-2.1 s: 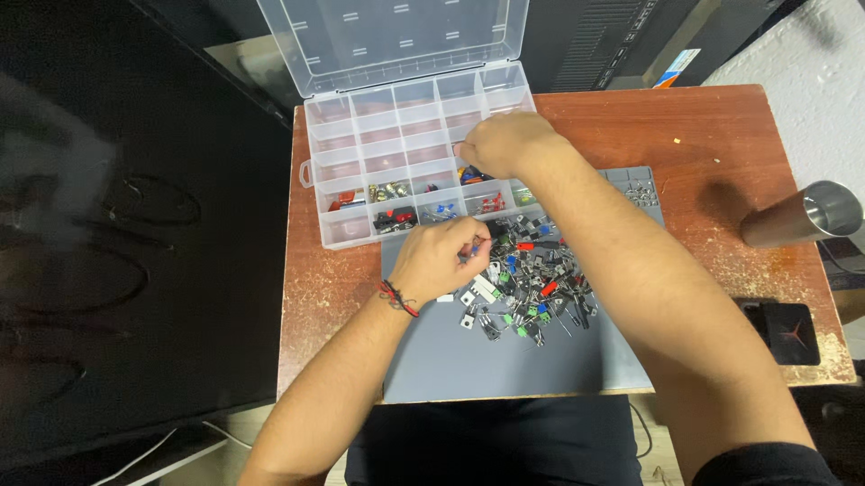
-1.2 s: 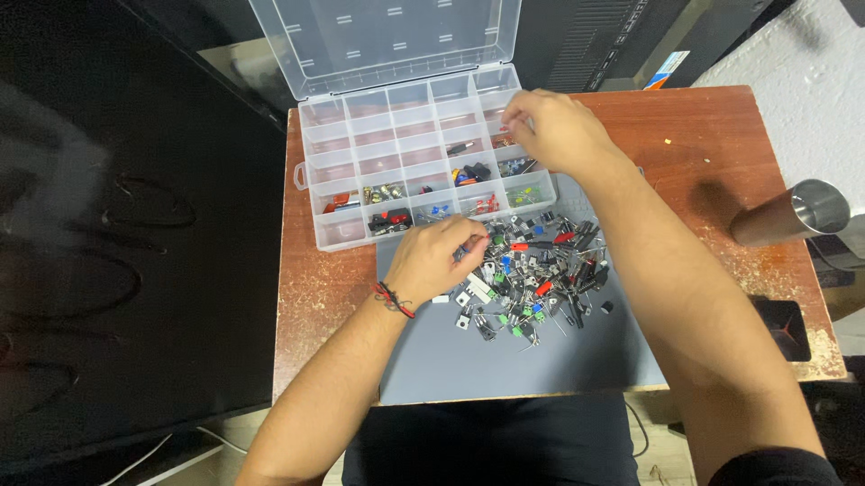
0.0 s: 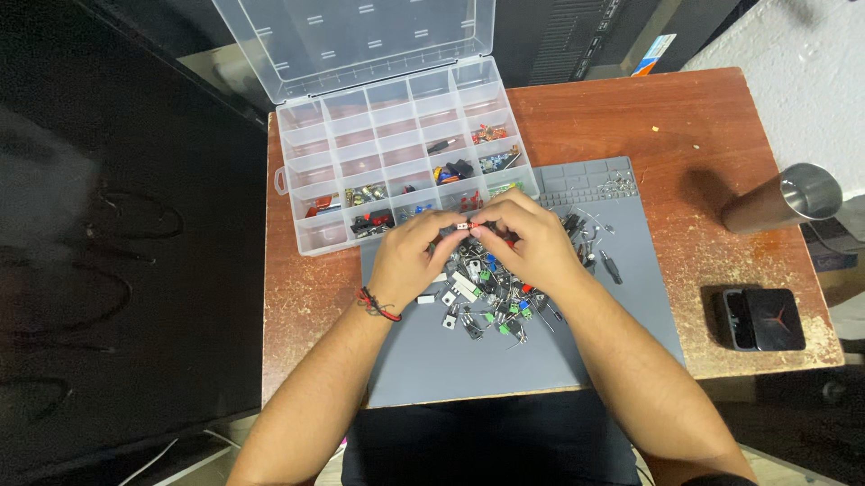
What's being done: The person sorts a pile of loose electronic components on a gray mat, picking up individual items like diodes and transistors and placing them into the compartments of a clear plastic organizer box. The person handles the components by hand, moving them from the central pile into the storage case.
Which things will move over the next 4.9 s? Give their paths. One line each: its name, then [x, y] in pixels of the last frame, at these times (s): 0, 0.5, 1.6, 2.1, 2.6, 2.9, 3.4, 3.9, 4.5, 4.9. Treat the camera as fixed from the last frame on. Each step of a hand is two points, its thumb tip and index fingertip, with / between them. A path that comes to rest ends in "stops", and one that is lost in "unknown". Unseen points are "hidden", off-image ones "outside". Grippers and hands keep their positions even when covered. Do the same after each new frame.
small red and silver component: [464, 225] [465, 222] [470, 225] [469, 226] [470, 229] [468, 225] [469, 226] [469, 226] [472, 220] [537, 163]
right hand: [480, 228]/[476, 222] [484, 224]/[478, 219] [483, 223]/[478, 223] [483, 223]/[479, 222] [482, 227]/[475, 228] [483, 225]/[479, 222] [483, 228]/[477, 223] [483, 227]/[474, 226] [489, 219]/[482, 217] [541, 169]/[545, 165]

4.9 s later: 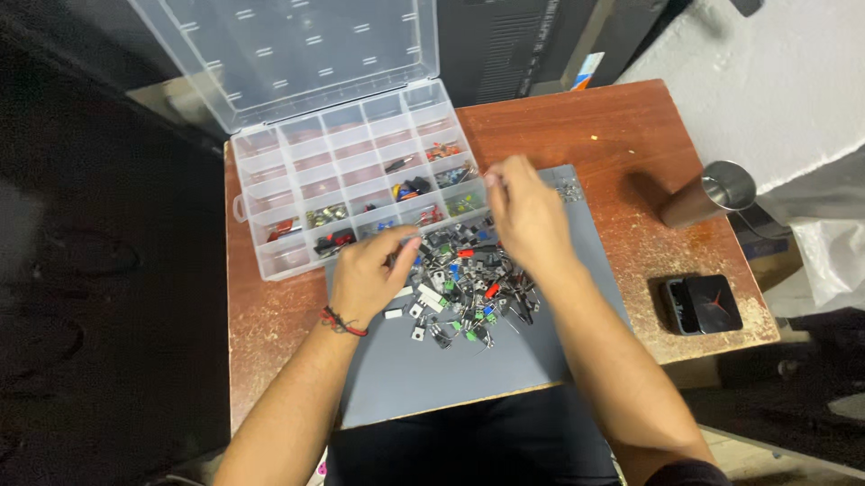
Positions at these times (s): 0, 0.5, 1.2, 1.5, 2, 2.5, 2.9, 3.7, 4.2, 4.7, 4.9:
small red and silver component: [484, 175] [450, 141] [451, 154] stops
black plastic plug sleeve: hidden hidden [557, 299] [555, 308] [536, 294] [427, 248] hidden hidden hidden hidden hidden
left hand: [415, 243]/[418, 232] [415, 243]/[420, 236] [417, 247]/[424, 241] [418, 248]/[425, 242] [434, 263]/[427, 270] [430, 263]/[426, 237] [409, 251]/[395, 271] [421, 264]/[388, 283] [424, 264]/[390, 283] [430, 267]/[400, 282] [439, 262]/[435, 247]
right hand: [488, 181]/[492, 177] [453, 126]/[469, 146] [560, 308]/[561, 290] [551, 319]/[550, 299] [530, 303]/[543, 288] [443, 242]/[451, 239] [461, 237]/[452, 223] [615, 200]/[563, 181] [489, 248]/[487, 240] [485, 225]/[483, 223] [466, 241]/[463, 235]

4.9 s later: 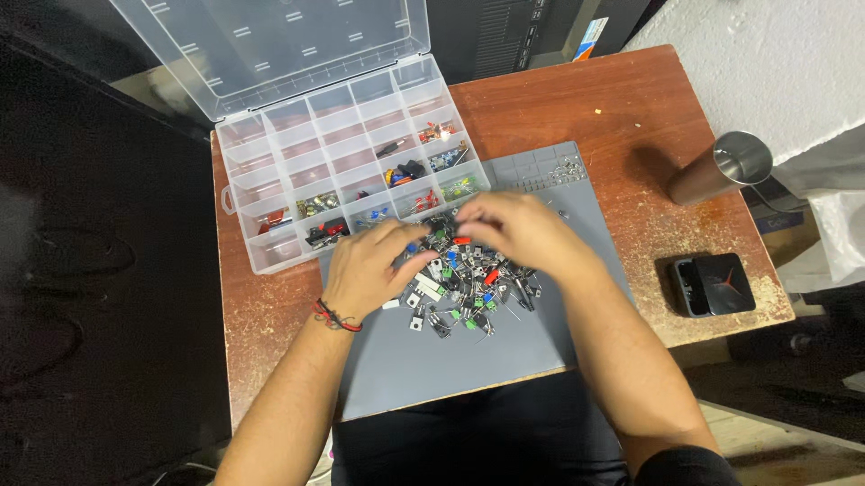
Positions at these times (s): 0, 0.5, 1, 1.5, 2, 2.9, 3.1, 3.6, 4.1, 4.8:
small metal plug core: hidden hidden hidden [514, 208] [465, 221] [435, 242] [434, 239] [433, 237] [433, 237] [439, 228]
left hand: [433, 250]/[428, 235] [434, 256]/[442, 248] [422, 245]/[432, 226] [414, 241]/[432, 227] [428, 249]/[431, 236] [428, 247]/[434, 240] [426, 246]/[431, 236] [424, 243]/[425, 235] [426, 244]/[428, 234] [414, 236]/[412, 231]
right hand: [461, 227]/[458, 220] [432, 254]/[455, 248] [528, 195]/[551, 199] [521, 215]/[530, 210] [465, 222]/[475, 223] [439, 239]/[446, 248] [440, 236]/[446, 241] [440, 236]/[443, 236] [439, 233]/[439, 234] [447, 230]/[446, 220]

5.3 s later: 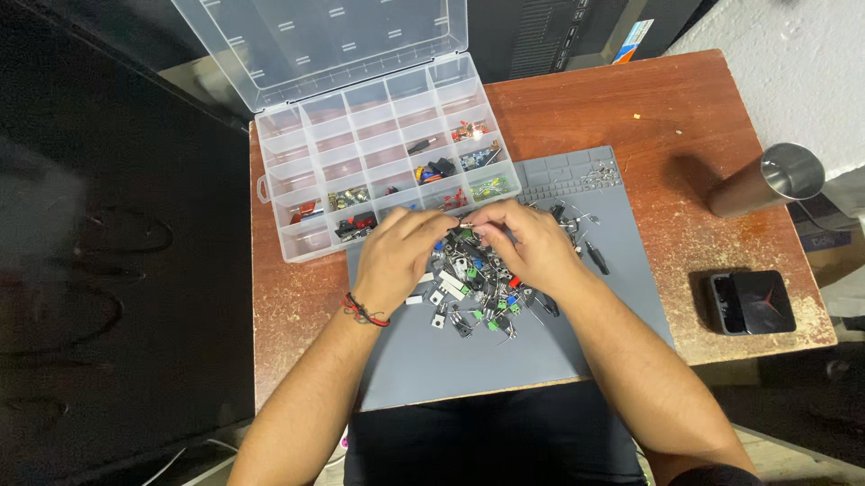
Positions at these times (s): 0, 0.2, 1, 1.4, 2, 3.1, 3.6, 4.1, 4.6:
left hand: [439, 230]/[454, 224] [428, 226]/[452, 218] [447, 233]/[457, 221] [449, 234]/[460, 222] [452, 236]/[457, 228] stops
right hand: [481, 229]/[476, 222] [478, 230]/[474, 226] [476, 229]/[469, 227] [477, 230]/[471, 225] [474, 228]/[475, 228] [476, 238]/[477, 230] [476, 233]/[486, 245] [474, 237]/[482, 237] [475, 239]/[481, 247]

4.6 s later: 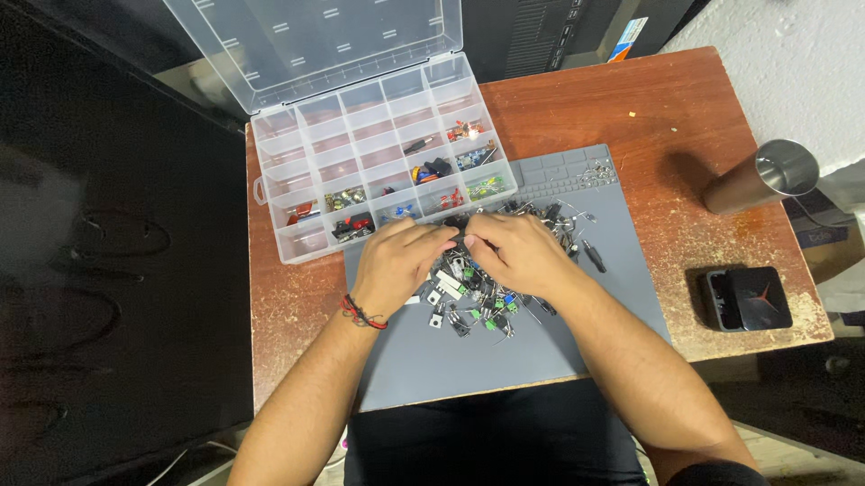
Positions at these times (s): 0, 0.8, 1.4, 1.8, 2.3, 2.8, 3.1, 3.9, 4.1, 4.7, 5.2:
black plastic plug sleeve: [456, 239] [455, 240] [454, 237] [453, 227] [419, 145] stops
small metal plug core: [462, 238] [461, 238] [460, 235] [458, 227] [429, 140] stops
black barrel connector: hidden hidden hidden hidden [471, 241] [472, 238] [456, 227] stops
left hand: [450, 240]/[457, 233] [453, 240]/[460, 233] [448, 238]/[459, 229] [446, 231]/[447, 222] [416, 152]/[413, 147] [422, 178]/[428, 158] [461, 240]/[455, 212] [456, 230]/[458, 227] stops
right hand: [471, 239]/[477, 247] [467, 234]/[474, 244] [467, 235]/[470, 245] [467, 232]/[466, 232] [473, 256]/[474, 237] [472, 245]/[471, 237] [473, 226]/[459, 215] [472, 219]/[469, 213] [469, 218]/[468, 214] stops

